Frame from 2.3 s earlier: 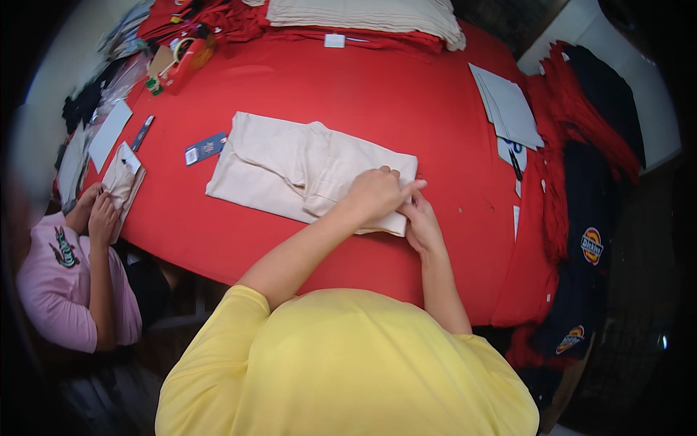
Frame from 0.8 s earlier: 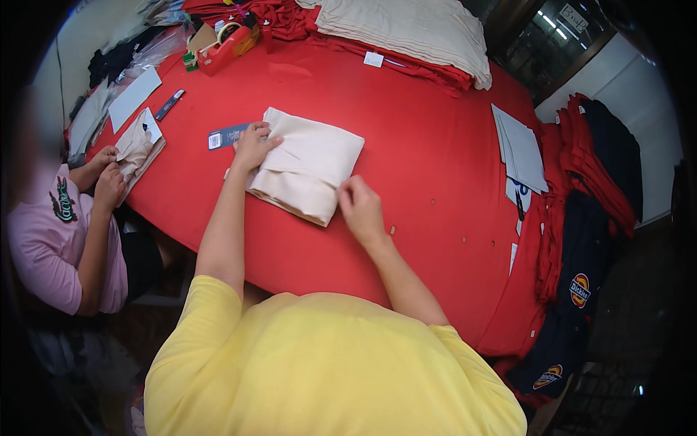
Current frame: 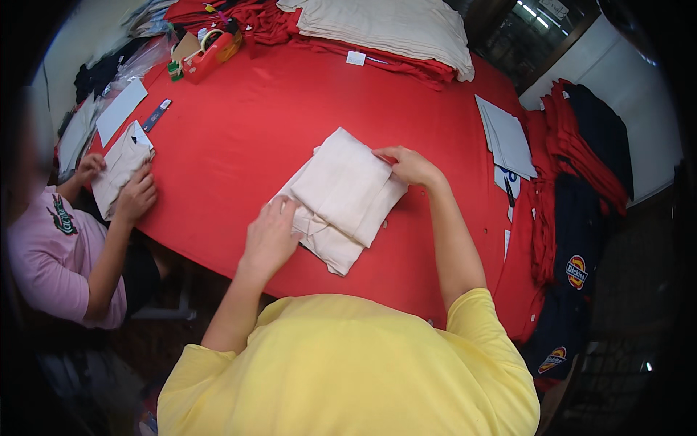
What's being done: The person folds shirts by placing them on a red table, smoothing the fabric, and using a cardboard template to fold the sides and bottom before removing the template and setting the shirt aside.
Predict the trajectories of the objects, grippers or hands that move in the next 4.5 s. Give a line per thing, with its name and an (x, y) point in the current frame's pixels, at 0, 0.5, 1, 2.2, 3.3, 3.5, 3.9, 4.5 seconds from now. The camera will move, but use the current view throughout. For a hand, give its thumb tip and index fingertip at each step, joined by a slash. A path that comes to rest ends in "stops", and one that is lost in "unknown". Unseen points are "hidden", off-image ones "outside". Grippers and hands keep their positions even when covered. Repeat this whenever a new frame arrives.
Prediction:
cream shirt with hang tag: (341, 199) (352, 184) (358, 183) (357, 189) (264, 160) (249, 135) (217, 129) (212, 124)
left hand: (301, 238)/(300, 202) (343, 226)/(326, 192) (323, 206)/(316, 206) (315, 212)/(298, 216) (226, 93)/(228, 95) (227, 83)/(222, 86) (210, 90)/(200, 83) (228, 366)/(206, 362)
right hand: (391, 166)/(375, 145) (360, 145)/(369, 126) (396, 202)/(396, 203) (387, 223)/(410, 217) (328, 112)/(325, 113) (284, 98)/(282, 97) (264, 97)/(270, 92) (298, 290)/(273, 267)

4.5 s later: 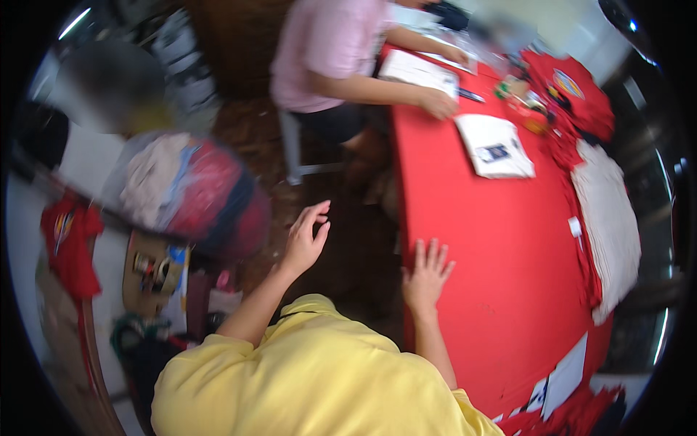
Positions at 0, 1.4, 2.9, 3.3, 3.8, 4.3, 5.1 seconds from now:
cream long-sleeved shirt with hang tag: (153, 180) (229, 161) (504, 348) (503, 347) (492, 306) (490, 314) (618, 307)
left hand: (325, 224)/(326, 202) (218, 135)/(227, 129) (524, 231)/(526, 218) (444, 347)/(454, 335) (463, 230)/(460, 213) (418, 274)/(423, 257) (613, 80)/(619, 93)
right hand: (407, 270)/(423, 242) (263, 203)/(274, 166) (512, 406)/(520, 405) (491, 396)/(502, 396) (496, 418)/(500, 415) (482, 419)/(482, 415) unknown

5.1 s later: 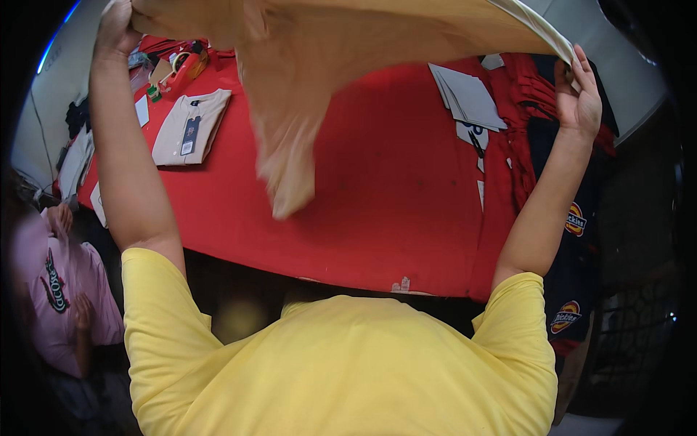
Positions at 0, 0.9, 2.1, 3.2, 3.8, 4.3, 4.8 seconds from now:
cream long-sleeved shirt with hang tag: (327, 44) (338, 144) (347, 137) (334, 140) (341, 140) (350, 143) (350, 147)
left hand: outside (224, 233)/(210, 212) (253, 171)/(254, 169) (251, 174)/(256, 179) (251, 215)/(255, 210) (339, 205)/(346, 194) (343, 218)/(350, 211)
right hand: (573, 63)/(570, 51) (462, 211)/(461, 203) (327, 179)/(321, 172) (342, 122)/(343, 121) (386, 183)/(378, 180) (379, 186)/(378, 179) (380, 186)/(380, 183)

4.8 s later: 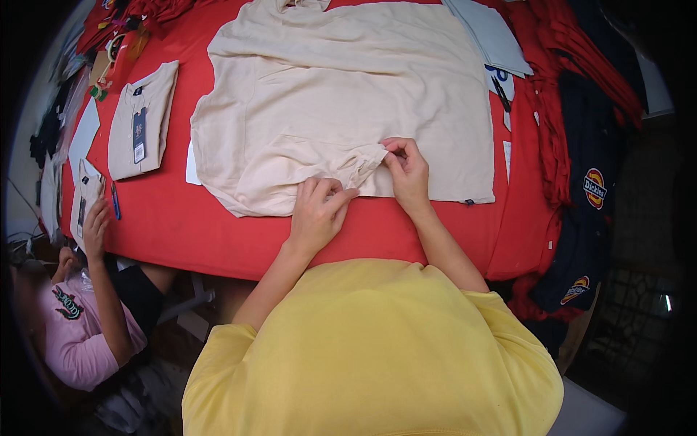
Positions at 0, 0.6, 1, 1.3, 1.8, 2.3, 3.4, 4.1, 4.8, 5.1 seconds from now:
cream long-sleeved shirt with hang tag: (343, 109) (326, 106) (363, 122) (363, 122) (351, 101) (340, 133) (338, 127) stops
grey cardboard template sheet: (491, 36) (491, 36) (491, 36) (491, 36) (491, 36) (491, 36) (491, 36) (489, 27) (253, 116) (257, 120)
left hand: (344, 201)/(352, 194) (330, 214)/(323, 185) (202, 213)/(197, 191) (192, 167)/(180, 165) (178, 186)/(169, 184) (201, 242)/(191, 228) (252, 50)/(246, 36) (241, 96)/(228, 82) (174, 153)/(173, 142) (195, 90)/(191, 91)
right hand: (387, 153)/(386, 149) (367, 191)/(358, 180) (478, 422)/outside (454, 260)/(431, 259) (488, 202)/(496, 193) (493, 230)/(503, 225) (422, 38)/(433, 26) (486, 39)/(488, 42) (284, 62)/(280, 59) (292, 68)/(286, 64)

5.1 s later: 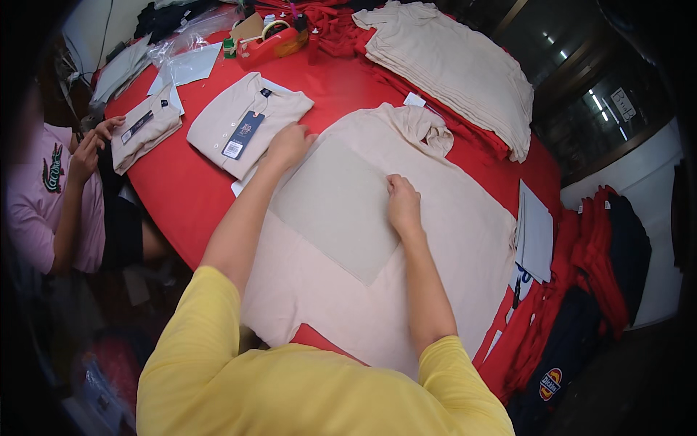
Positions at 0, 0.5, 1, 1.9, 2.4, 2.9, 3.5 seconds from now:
cream long-sleeved shirt with hang tag: (376, 240) (373, 239) (368, 241) (368, 241) (363, 240) (364, 255) (385, 273)
grey cardboard template sheet: (341, 209) (334, 210) (330, 195) (335, 191) (347, 193) hidden hidden
left hand: (310, 138)/(305, 134) (317, 128)/(314, 120) (303, 116)/(300, 108) (339, 203)/(330, 174) (344, 207)/(329, 175) (299, 190)/(304, 159) (301, 195)/(320, 180)
right hand: (392, 188)/(389, 180) (389, 190)/(387, 184) (376, 167)/(375, 162) (384, 166)/(383, 160) (416, 138)/(418, 128) (331, 187)/(332, 165) (512, 277)/(516, 270)

